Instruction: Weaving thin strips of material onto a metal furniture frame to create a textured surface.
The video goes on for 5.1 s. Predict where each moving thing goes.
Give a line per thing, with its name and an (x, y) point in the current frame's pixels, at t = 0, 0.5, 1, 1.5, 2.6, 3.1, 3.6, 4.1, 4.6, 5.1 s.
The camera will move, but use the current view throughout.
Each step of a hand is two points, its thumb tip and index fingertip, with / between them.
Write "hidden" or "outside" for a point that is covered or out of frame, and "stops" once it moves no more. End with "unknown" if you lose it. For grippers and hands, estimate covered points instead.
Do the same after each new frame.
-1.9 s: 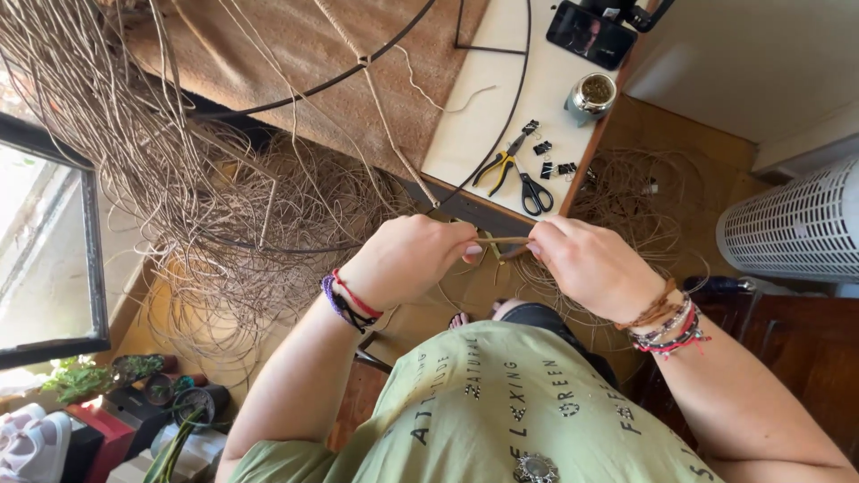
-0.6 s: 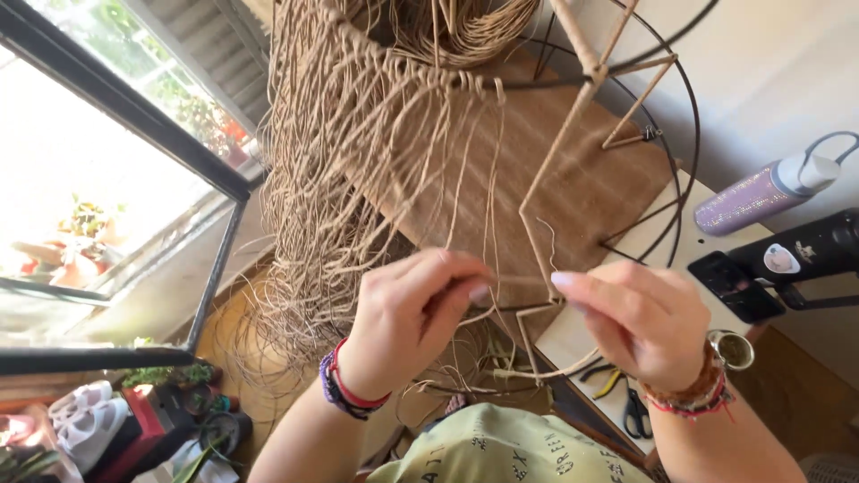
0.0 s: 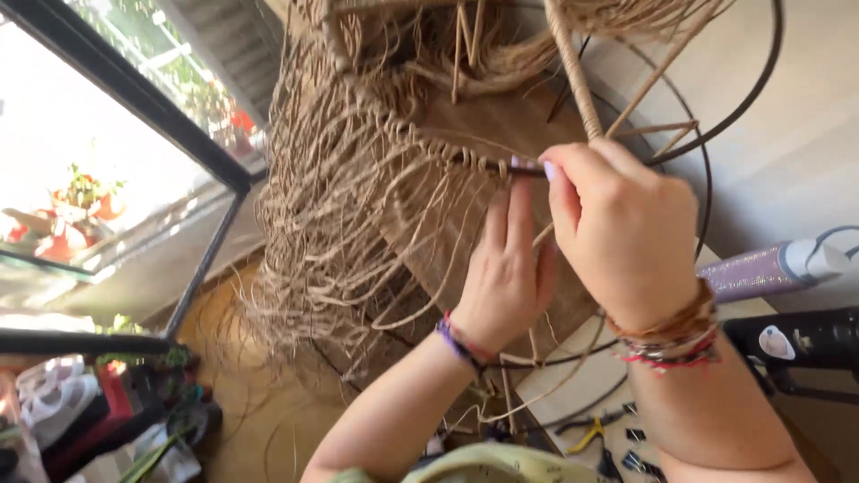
tan paper cord strand: (550, 231) (578, 249) (572, 239) (577, 222) (578, 238) (589, 264) (583, 187) (606, 236) (590, 266) (566, 263)
left hand: (548, 242)/(526, 182) (552, 283)/(548, 268) (547, 277)/(550, 248) (570, 262)/(568, 226) (555, 258)/(529, 248) (575, 265)/(589, 244) (594, 235)/(594, 233) (521, 309)/(538, 312) (548, 353)/(533, 350) (477, 355)/(467, 317)
right hand: (559, 163)/(550, 160) (576, 286)/(547, 262) (585, 278)/(553, 240) (577, 246)/(561, 221) (586, 268)/(584, 262) (595, 273)/(581, 273) (584, 288)/(607, 303) (619, 270)/(611, 284) (596, 273)/(599, 292) (573, 268)/(565, 290)

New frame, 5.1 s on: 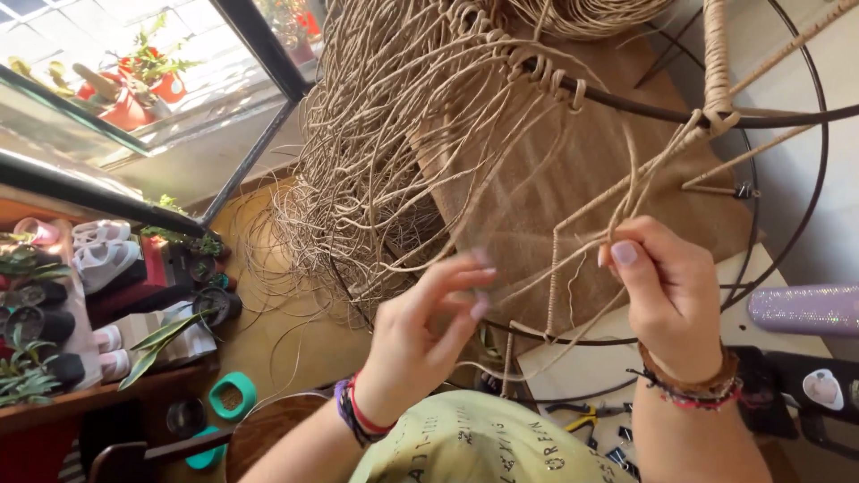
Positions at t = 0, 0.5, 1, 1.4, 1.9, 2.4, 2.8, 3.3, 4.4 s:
tan paper cord strand: (611, 235) (606, 238) (587, 243) (593, 244) (577, 235) (598, 238) (585, 245) (602, 233) (579, 231)
left hand: (482, 309)/(480, 266) (603, 274)/(562, 279) (502, 246)/(516, 231) (595, 261)/(551, 290) (548, 225)/(551, 209) (592, 226)/(594, 240) (556, 249)/(554, 250) (600, 255)/(580, 250) (566, 281)/(539, 297)
right hand: (618, 242)/(600, 265) (615, 256)/(597, 259) (610, 252)/(586, 257) (612, 252)/(590, 257) (603, 238)/(572, 250) (611, 246)/(583, 261) (619, 251)/(590, 246) (621, 245)/(599, 242) (600, 237)/(570, 245)

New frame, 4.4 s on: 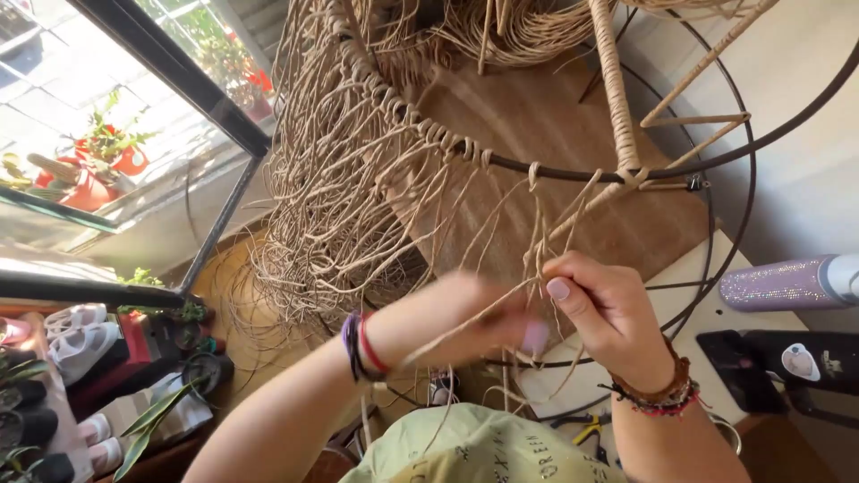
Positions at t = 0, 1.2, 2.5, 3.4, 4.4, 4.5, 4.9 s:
tan paper cord strand: (540, 275) (525, 266) (505, 270) (518, 240) (520, 251) (522, 263) (522, 262)
left hand: (535, 326)/(514, 341) (489, 361)/(469, 373) (513, 300)/(501, 217) (528, 205)/(493, 186) (484, 318)/(527, 240) (499, 327)/(531, 286) (497, 247)/(497, 293)
right hand: (559, 279)/(533, 289) (542, 267)/(518, 281) (519, 265)/(506, 288) (560, 292)/(553, 264) (546, 308)/(534, 289) (529, 327)/(517, 315) (516, 332)/(509, 324)

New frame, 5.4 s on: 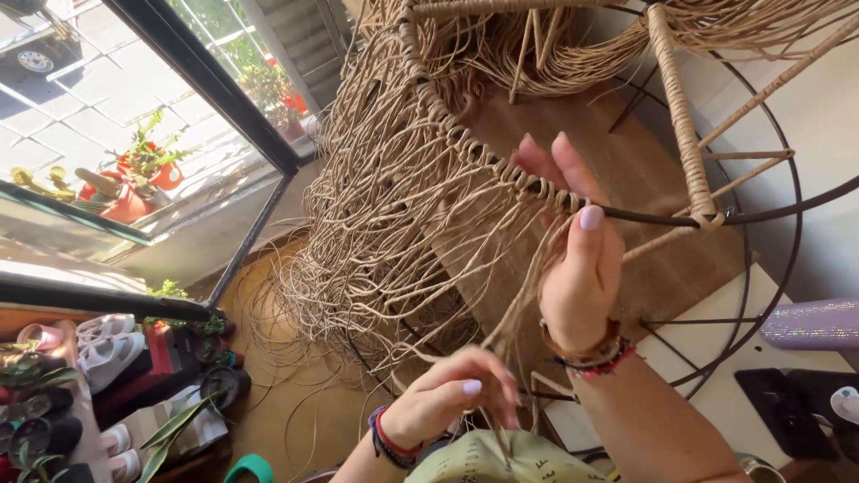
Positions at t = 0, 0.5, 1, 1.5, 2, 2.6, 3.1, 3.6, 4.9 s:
tan paper cord strand: (521, 302) (514, 368) (506, 383) hidden hidden hidden hidden hidden hidden
left hand: (480, 386)/(506, 382) (487, 417)/(503, 414) (262, 290)/(247, 311) outside outside outside outside/(638, 480) outside outside
right hand: (589, 207)/(553, 149) (470, 357)/(494, 283) (524, 357)/(515, 353) (544, 482)/(582, 443) outside outside outside outside outside

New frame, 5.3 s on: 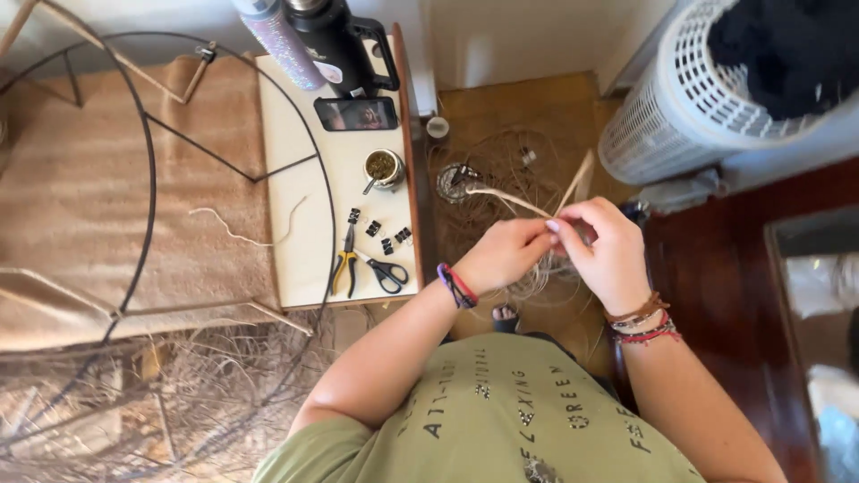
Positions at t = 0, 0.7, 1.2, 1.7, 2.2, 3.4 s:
tan paper cord strand: (550, 217) (570, 218) (562, 227) (630, 248) (570, 229) (639, 233)
left hand: (557, 239)/(556, 253) (580, 250)/(590, 240) (559, 150)/(584, 140) (592, 287)/(598, 288) (555, 168)/(583, 174) (525, 237)/(546, 244)
right hand: (551, 225)/(559, 219) (617, 168)/(577, 167) (576, 267)/(577, 272) (633, 145)/(601, 150) (617, 223)/(588, 256) (686, 126)/(669, 170)

